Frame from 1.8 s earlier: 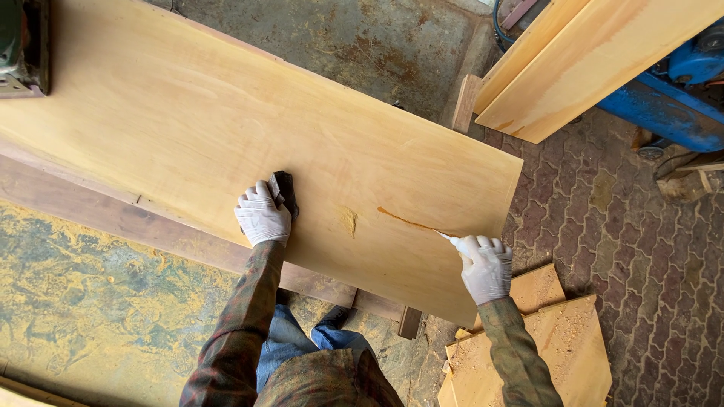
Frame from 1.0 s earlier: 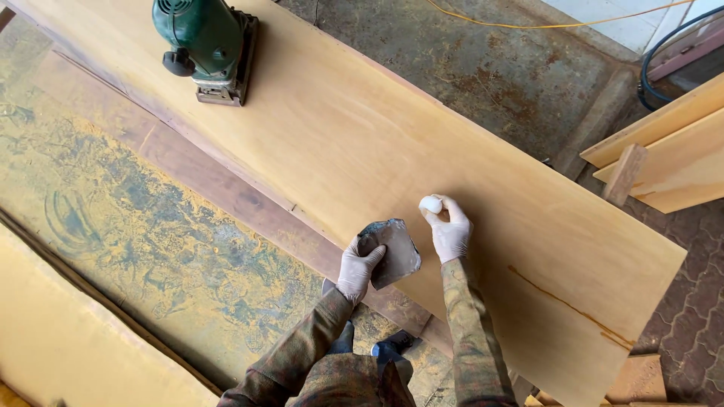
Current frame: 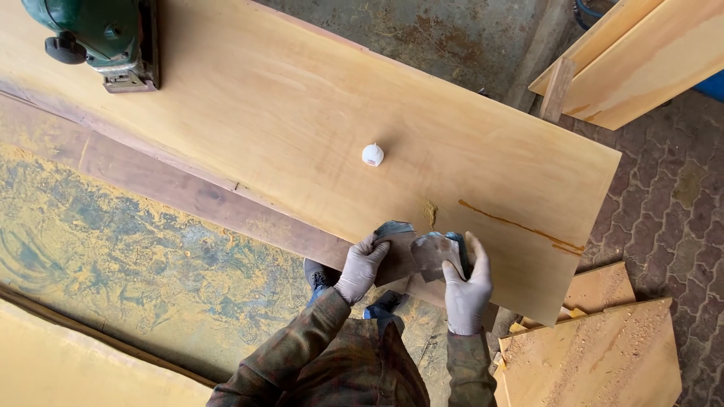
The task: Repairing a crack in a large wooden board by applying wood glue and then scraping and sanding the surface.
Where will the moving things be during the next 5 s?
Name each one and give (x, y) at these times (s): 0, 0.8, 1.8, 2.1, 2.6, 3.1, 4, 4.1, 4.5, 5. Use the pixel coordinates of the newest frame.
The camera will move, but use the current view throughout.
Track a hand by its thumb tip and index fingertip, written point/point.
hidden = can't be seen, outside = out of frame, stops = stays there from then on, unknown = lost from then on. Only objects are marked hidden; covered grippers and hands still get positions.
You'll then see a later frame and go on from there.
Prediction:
flat metal scraper with blue edge: (437, 256) (412, 216) (426, 221) (493, 210) (525, 221) (532, 227) (446, 220) (491, 217) (493, 212) (471, 207)
flat metal scraper with blue edge: (393, 251) (377, 214) (378, 214) (376, 204) (377, 205) (377, 207) (372, 205) stops
left hand: (387, 244)/(393, 235) (369, 211)/(369, 192) (368, 209)/(365, 194) (367, 206)/(363, 192) (367, 205)/(364, 190) (367, 205)/(363, 191) stops
right hand: (446, 260)/(470, 236) (401, 212)/(410, 209) (431, 223)/(437, 215) (493, 214)/(501, 206) (517, 222)/(531, 224) (517, 226)/(531, 230) (446, 222)/(456, 218) (483, 216)/(498, 219) (479, 215)/(492, 215) (461, 204)/(476, 211)

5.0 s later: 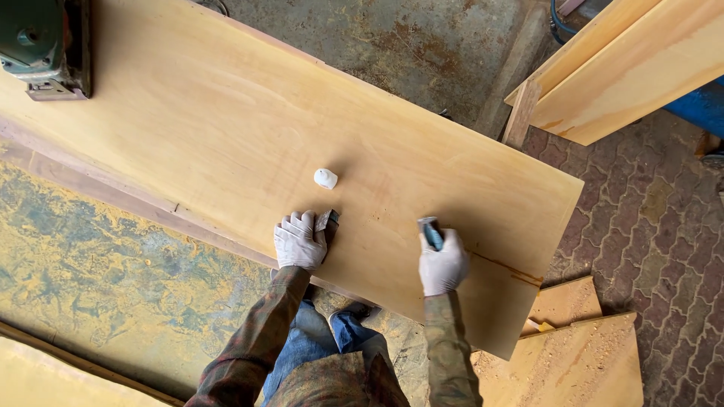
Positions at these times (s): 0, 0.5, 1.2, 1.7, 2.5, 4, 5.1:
flat metal scraper with blue edge: (431, 233) (459, 252) (478, 251) (519, 246) (484, 232) (474, 256) (496, 253)
right hand: (420, 230)/(436, 237) (447, 248)/(460, 253) (476, 249)/(486, 249) (510, 244)/(523, 245) (483, 235)/(483, 222) (473, 257)/(487, 259) (509, 262)/(507, 247)

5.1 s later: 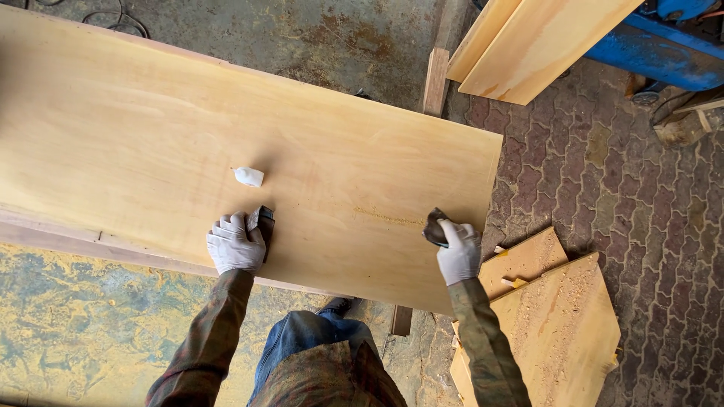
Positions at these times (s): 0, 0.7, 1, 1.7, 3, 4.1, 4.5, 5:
flat metal scraper with blue edge: (437, 227) (453, 240) (434, 232) (296, 217) (427, 229) (437, 226) (466, 239) (454, 237)
right hand: (450, 234)/(445, 220) (448, 241)/(457, 236) (425, 234)/(437, 235) (294, 218)/(306, 216) (414, 228)/(428, 233) (423, 224)/(436, 230) (450, 231)/(457, 229) (443, 240)/(459, 239)

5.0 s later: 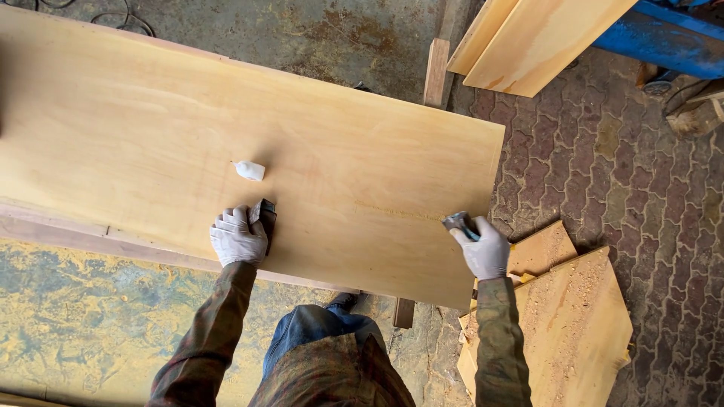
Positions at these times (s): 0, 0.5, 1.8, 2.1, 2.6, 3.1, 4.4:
flat metal scraper with blue edge: (460, 225) (448, 222) (477, 225) (468, 219) (466, 206) (452, 229) (455, 222)
flat metal scraper with blue edge: (265, 219) (264, 219) (262, 215) (262, 215) (278, 220) (280, 208) (281, 209)
left hand: (254, 217)/(246, 208) (254, 220)/(245, 208) (253, 214)/(245, 204) (253, 214)/(246, 204) (268, 220)/(261, 207) (274, 214)/(262, 205) (274, 216)/(262, 205)
right hand: (449, 228)/(465, 227) (443, 221)/(457, 222) (474, 225)/(483, 220) (461, 216)/(473, 214) (455, 205)/(469, 207) (449, 226)/(462, 226) (464, 227)/(460, 213)

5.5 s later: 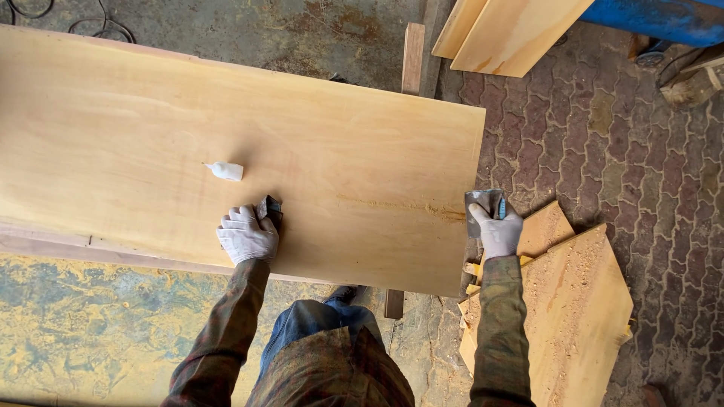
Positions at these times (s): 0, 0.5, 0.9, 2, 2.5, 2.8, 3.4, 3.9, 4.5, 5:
flat metal scraper with blue edge: (484, 209) (476, 214) (443, 196) (445, 216) (460, 216) (451, 243) (459, 203) (459, 225) (473, 208) (505, 222)
right hand: (470, 207)/(477, 202) (466, 214)/(476, 208) (436, 199)/(447, 196) (437, 219)/(454, 219) (457, 218)/(467, 216) (449, 241)/(459, 238) (469, 212)/(459, 194) (469, 239)/(457, 215) (469, 212)/(478, 206) (493, 222)/(501, 215)

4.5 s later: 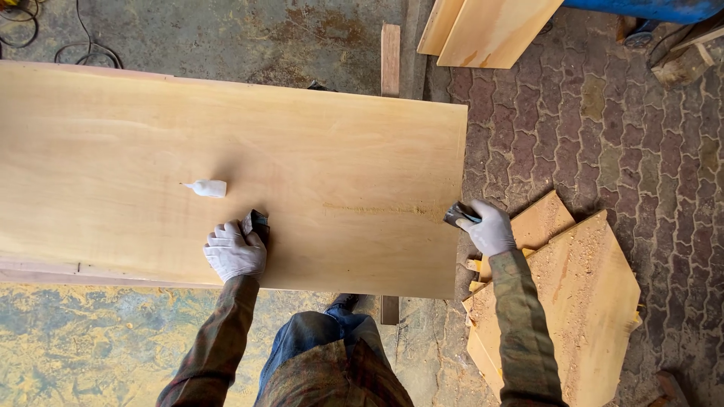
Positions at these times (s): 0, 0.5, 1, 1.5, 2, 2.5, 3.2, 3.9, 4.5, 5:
flat metal scraper with blue edge: (462, 216) (494, 229) (499, 221) (478, 212) (483, 216) (478, 220) (461, 206) (401, 166) (352, 205) (408, 210)
right hand: (458, 220)/(466, 213) (483, 229)/(490, 221) (489, 222)/(500, 223) (469, 214)/(482, 212) (471, 213)/(481, 210) (469, 214)/(479, 211) (464, 207)/(464, 196) (413, 173)/(404, 157) (368, 203)/(345, 199) (425, 209)/(410, 197)

